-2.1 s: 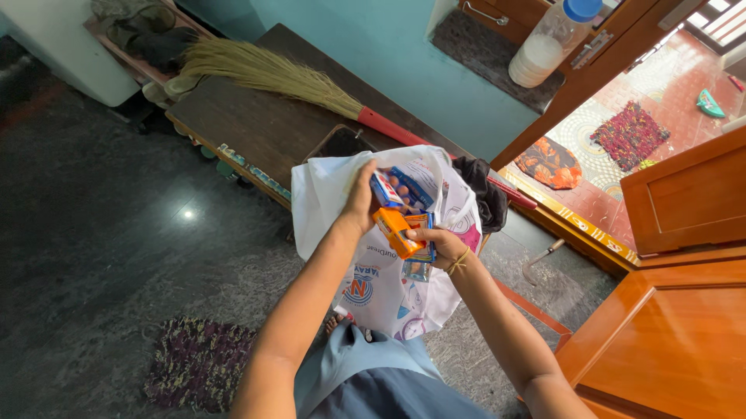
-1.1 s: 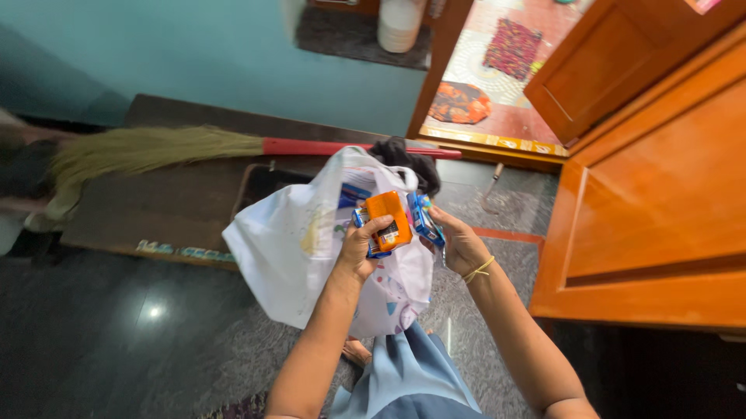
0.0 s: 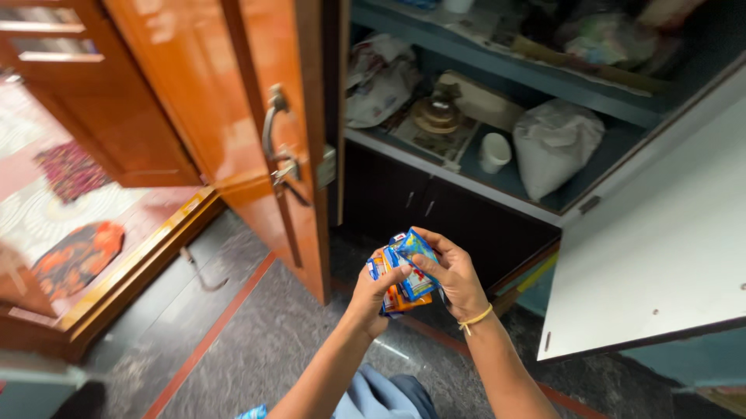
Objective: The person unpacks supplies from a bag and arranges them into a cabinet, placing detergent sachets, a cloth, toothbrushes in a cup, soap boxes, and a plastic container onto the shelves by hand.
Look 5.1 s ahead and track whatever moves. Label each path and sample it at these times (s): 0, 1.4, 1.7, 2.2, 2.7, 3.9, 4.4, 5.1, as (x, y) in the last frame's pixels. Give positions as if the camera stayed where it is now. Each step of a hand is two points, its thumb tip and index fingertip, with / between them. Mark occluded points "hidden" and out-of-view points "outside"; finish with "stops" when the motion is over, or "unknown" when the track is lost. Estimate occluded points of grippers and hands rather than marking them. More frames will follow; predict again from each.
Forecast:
blue detergent sachet strips: (416, 262) outside outside outside stops
blue ETA soap bar: (385, 268) outside outside outside outside outside stops
blue 123 soap bar: hidden (398, 40) (401, 17) outside outside outside outside outside
orange soap box: (404, 300) (420, 13) outside outside outside outside outside outside
black and silver sachet strip: hidden hidden (423, 19) outside stops
left hand: (407, 267)/(402, 246) (399, 9)/(400, 13) outside outside outside outside outside outside
right hand: (417, 257)/(412, 232) outside outside outside outside outside outside outside

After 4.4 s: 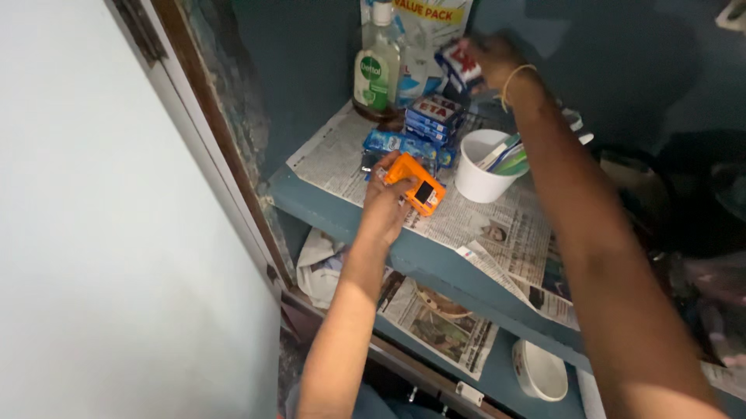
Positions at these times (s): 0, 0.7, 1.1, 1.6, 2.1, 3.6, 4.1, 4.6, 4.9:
blue 123 soap bar: (459, 65) (448, 103) stops
orange soap box: (415, 184) (407, 178) (379, 164) (472, 61) (456, 85) (466, 120) (475, 125) stops
white plastic cup: (485, 166) (485, 166) (485, 166) (485, 166) (485, 166) (489, 160) (505, 158) (521, 130) (521, 130)
left hand: (412, 183)/(398, 153) (403, 171)/(390, 152) (350, 158)/(353, 147) (395, 171)/(396, 154) (397, 167)/(402, 154) (403, 170)/(414, 160) (415, 184)/(411, 162) (443, 185)/(436, 161) (438, 191)/(440, 169)
right hand: (468, 38)/(464, 56) (456, 94)/(453, 81) (388, 197)/(361, 148) (485, 82)/(489, 58) (479, 89)/(478, 78) (461, 110)/(461, 104) (482, 102)/(475, 92) (499, 98)/(515, 77) (561, 161)/(559, 109)

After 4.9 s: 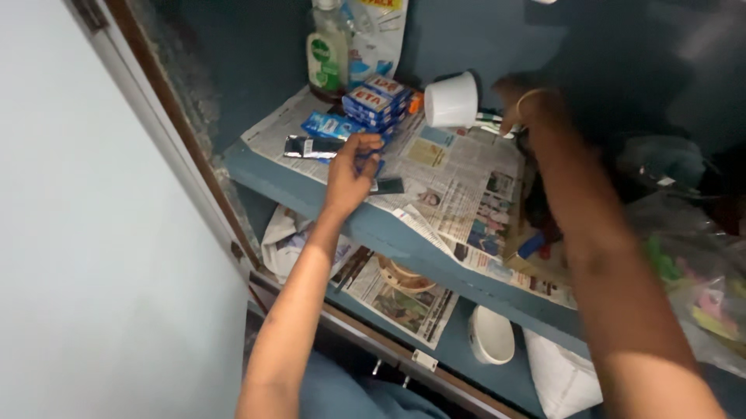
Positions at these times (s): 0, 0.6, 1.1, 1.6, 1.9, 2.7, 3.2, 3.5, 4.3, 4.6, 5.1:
blue detergent sachet strips: (335, 128) (335, 128) (335, 128) (335, 128) (335, 128) (335, 128) (361, 155) (350, 147) (355, 151) (351, 149) (316, 156)
white plastic cup: (451, 100) (442, 109) (439, 126) (437, 126) (436, 130) (424, 116) stops
bunch of green and white toothbrushes: (494, 123) (504, 100) (471, 86) (491, 99) (486, 102) (461, 101) stops
black and silver sachet strip: (312, 148) (312, 148) (312, 148) (312, 148) (312, 148) (343, 143) hidden hidden hidden hidden hidden
left hand: (376, 159)/(376, 139) (383, 161)/(380, 140) (395, 169)/(392, 142) (391, 165)/(391, 150) (374, 158)/(381, 144) (317, 144)/(322, 130) (332, 156)/(348, 144) (320, 156)/(322, 135) (344, 157)/(328, 109) (335, 150)/(332, 104) (294, 126)/(294, 107)
right hand: (501, 135)/(498, 89) (478, 107)/(475, 103) (449, 93)/(449, 88) (453, 109)/(450, 106) (447, 107)/(441, 105) (418, 193)/(415, 180) (358, 150)/(354, 111) (354, 172)/(358, 117) (355, 139)/(351, 118) (359, 168)/(353, 127) (315, 118)/(317, 106)

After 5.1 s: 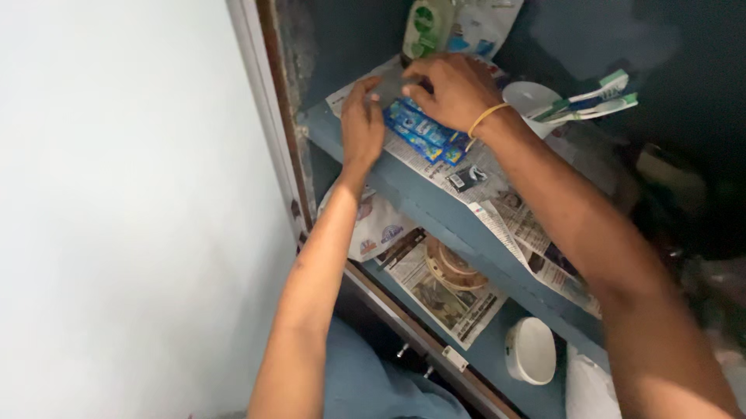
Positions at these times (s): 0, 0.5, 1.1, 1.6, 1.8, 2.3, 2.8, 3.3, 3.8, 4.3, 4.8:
left hand: (376, 98)/(380, 79) (228, 287)/(180, 241) unknown
right hand: (407, 94)/(411, 83) (123, 299)/(153, 279) unknown

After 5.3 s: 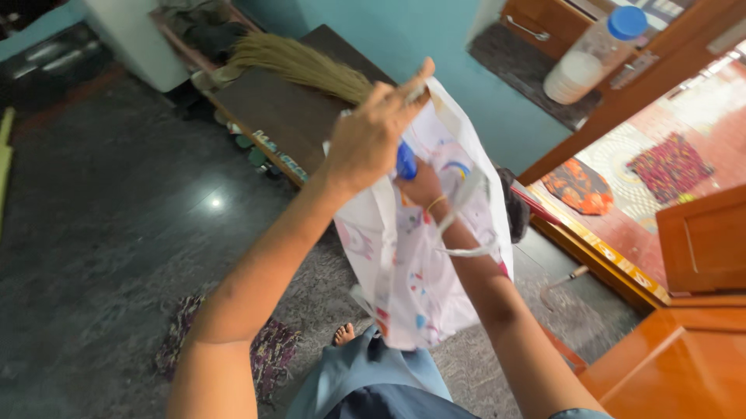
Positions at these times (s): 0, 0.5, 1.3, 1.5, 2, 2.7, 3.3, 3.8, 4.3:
white printed shopping bag: (420, 221) (437, 177) (408, 188) (408, 188) (408, 188) hidden hidden hidden hidden
orange Santoor soap box: hidden (434, 223) (479, 236) (512, 273) outside outside outside outside hidden
blue plastic bottle: (404, 161) (441, 180) (530, 225) (571, 269) outside outside hidden hidden outside
purple toothbrush: hidden hidden (517, 200) (561, 243) outside outside outside outside hidden
left hand: (396, 115)/(439, 84) (416, 155)/(426, 159) (459, 230)/(476, 203) (512, 281)/(535, 236) outside outside outside outside unknown
right hand: (395, 178)/(401, 162) (424, 200)/(421, 183) (504, 218)/(501, 203) (539, 257)/(540, 241) outside outside unknown

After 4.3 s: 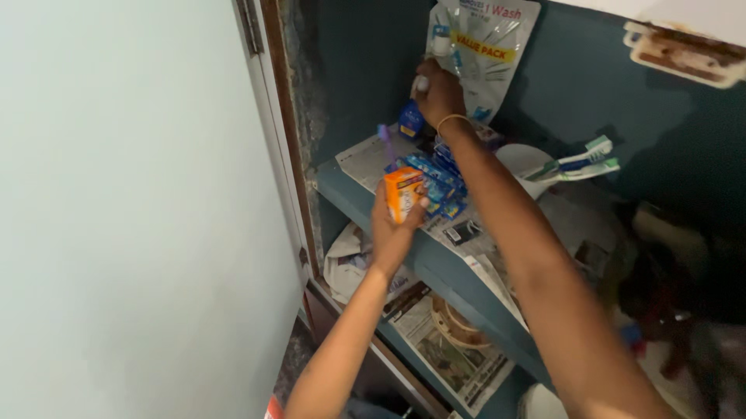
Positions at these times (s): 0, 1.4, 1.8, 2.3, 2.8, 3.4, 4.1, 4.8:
orange Santoor soap box: (404, 194) (435, 198) (415, 185) (433, 153) (459, 135) (444, 132) hidden hidden
purple toothbrush: (388, 147) (523, 152) hidden hidden hidden hidden hidden hidden
left hand: (425, 200)/(402, 176) (445, 210)/(433, 182) (417, 188)/(399, 169) (418, 190)/(394, 159) (408, 184)/(404, 161) (395, 228)/(406, 210) outside outside
right hand: (418, 87)/(420, 67) (542, 132)/(540, 131) (442, 205)/(429, 142) (434, 167)/(423, 115) (451, 143)/(453, 110) (307, 183)/(299, 164) outside outside

